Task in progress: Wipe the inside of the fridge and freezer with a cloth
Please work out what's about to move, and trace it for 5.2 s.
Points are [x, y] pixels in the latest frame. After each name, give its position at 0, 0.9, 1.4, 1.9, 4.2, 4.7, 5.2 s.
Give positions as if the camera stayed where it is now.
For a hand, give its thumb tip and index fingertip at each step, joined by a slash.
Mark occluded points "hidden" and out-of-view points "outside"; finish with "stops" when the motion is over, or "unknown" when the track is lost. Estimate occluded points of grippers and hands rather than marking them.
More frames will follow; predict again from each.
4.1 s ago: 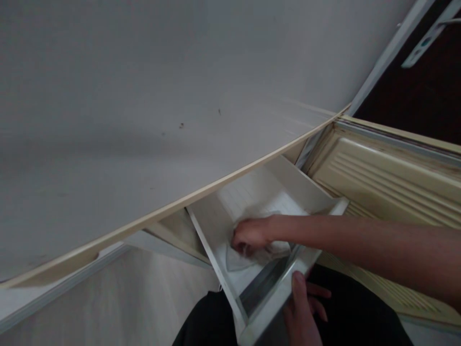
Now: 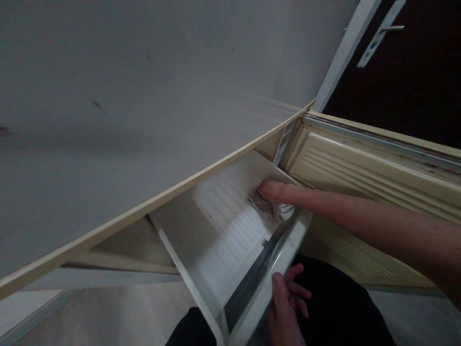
white cloth: [268, 205] [242, 161] [282, 213] [251, 297] hidden hidden [275, 215]
left hand: [272, 269]/[296, 268] [274, 270]/[303, 280] [275, 269]/[304, 277] [276, 265]/[301, 282] [273, 269]/[309, 288] [274, 268]/[311, 291] [275, 269]/[310, 292]
right hand: [267, 199]/[264, 197] [249, 172]/[247, 171] [288, 209]/[287, 210] [248, 289]/[256, 297] unknown

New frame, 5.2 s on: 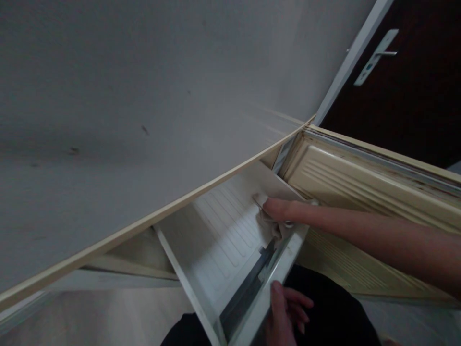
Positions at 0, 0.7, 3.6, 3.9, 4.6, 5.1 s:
white cloth: [272, 223] [225, 194] [313, 198] [397, 271] [344, 236] [343, 234]
white plastic freezer drawer: [229, 245] [230, 247] [225, 230] [227, 205] [208, 194] [208, 194]
left hand: [272, 278]/[306, 303] [273, 278]/[307, 305] [281, 257]/[277, 251] [243, 217]/[250, 218] [221, 205]/[225, 207] [210, 218]/[215, 217]
right hand: [270, 218]/[267, 215] [231, 190]/[220, 184] [337, 205]/[340, 187] [403, 243]/[420, 232] [362, 235]/[349, 226] [358, 227]/[352, 222]

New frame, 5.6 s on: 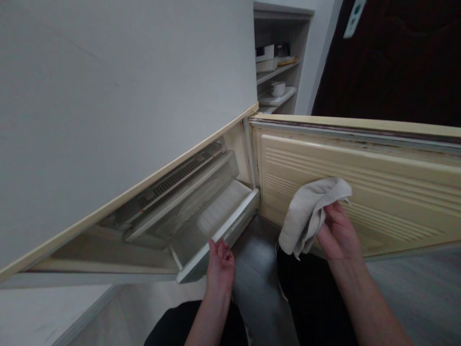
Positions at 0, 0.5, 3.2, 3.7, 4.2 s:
white cloth: [310, 211] [306, 210] hidden hidden [241, 226]
white plastic freezer drawer: [215, 227] [217, 237] [219, 220] [216, 225] [201, 226]
left hand: [213, 242]/[218, 242] [238, 262]/[239, 258] [225, 295]/[223, 279] [224, 294]/[225, 279] [222, 289]/[222, 279]

